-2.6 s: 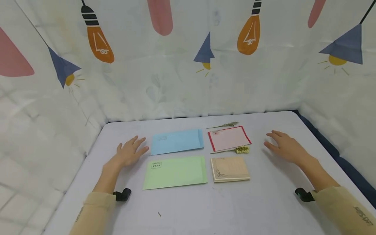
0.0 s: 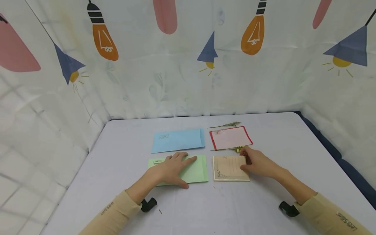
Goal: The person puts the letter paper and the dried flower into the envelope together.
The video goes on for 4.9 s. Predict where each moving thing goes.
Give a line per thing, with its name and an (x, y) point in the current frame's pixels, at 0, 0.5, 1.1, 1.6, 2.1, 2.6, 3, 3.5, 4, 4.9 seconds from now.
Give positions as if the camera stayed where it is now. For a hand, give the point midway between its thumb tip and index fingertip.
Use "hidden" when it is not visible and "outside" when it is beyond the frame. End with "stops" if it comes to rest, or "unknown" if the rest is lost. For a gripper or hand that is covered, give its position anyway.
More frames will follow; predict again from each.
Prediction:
beige letter paper: (231, 168) (230, 166) (222, 163) (220, 167) (211, 168) (209, 167) (208, 167) (206, 167) hidden hidden
right hand: (236, 163) (238, 158) (231, 155) (226, 158) (219, 160) (213, 160) (208, 160) (203, 161) (200, 161) (240, 147)

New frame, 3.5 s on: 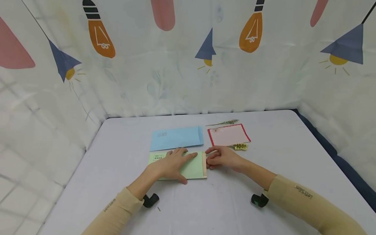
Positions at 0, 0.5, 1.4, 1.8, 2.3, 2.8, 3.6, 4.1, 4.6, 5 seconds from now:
yellow dried flower sprig: (239, 147) (239, 147) (239, 147) (238, 147) (238, 147) (236, 150) (229, 153) (226, 154) (215, 156) (210, 158)
right hand: (201, 159) (199, 159) (238, 144) (239, 147) (239, 150) (239, 150) (232, 155) (229, 155) (217, 158) (212, 159)

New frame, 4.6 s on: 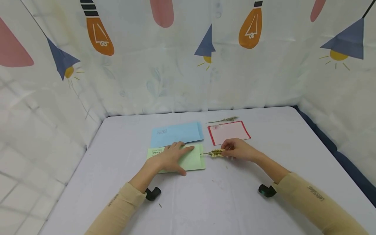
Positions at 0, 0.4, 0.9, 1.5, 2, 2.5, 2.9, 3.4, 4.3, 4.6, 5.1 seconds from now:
yellow dried flower sprig: (215, 153) (210, 155) (206, 157) (204, 158) (202, 158) hidden hidden hidden hidden hidden hidden
right hand: (217, 155) (212, 156) (207, 157) (203, 157) (198, 158) (196, 159) (196, 159) (198, 159) (202, 135) (199, 128) (193, 130)

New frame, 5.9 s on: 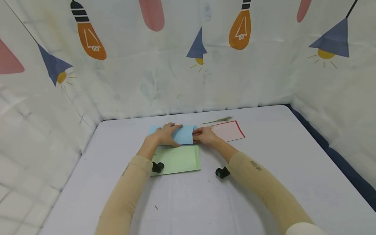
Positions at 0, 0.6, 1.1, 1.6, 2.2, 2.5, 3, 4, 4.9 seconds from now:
red-bordered pink letter paper: (226, 132) (226, 132) (226, 132) (226, 132) (218, 134) (218, 135) (218, 137) (218, 139) (215, 141)
right hand: (186, 136) (187, 133) (200, 130) (217, 129) (230, 131) stops

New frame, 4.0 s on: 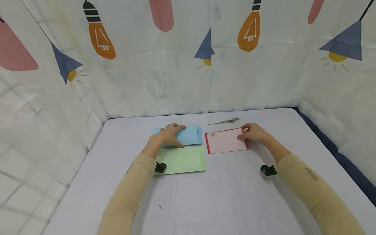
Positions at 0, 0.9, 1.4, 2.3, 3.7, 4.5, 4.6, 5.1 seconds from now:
red-bordered pink letter paper: (226, 140) (224, 142) (221, 135) (215, 136) (216, 133) stops
right hand: (235, 134) (235, 133) (236, 129) (228, 130) (228, 126) stops

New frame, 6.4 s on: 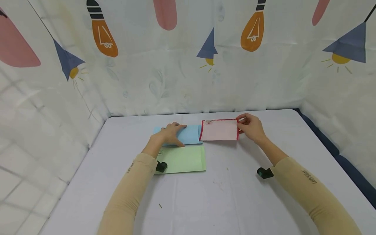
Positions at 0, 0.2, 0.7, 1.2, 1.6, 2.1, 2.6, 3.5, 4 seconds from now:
red-bordered pink letter paper: (219, 130) (219, 129) (217, 134) (216, 133) (210, 134) (206, 134) (204, 134) (201, 134) (201, 135)
right hand: (233, 122) (233, 122) (230, 126) (228, 127) (222, 126) (214, 131) (207, 131) (197, 131) (208, 136)

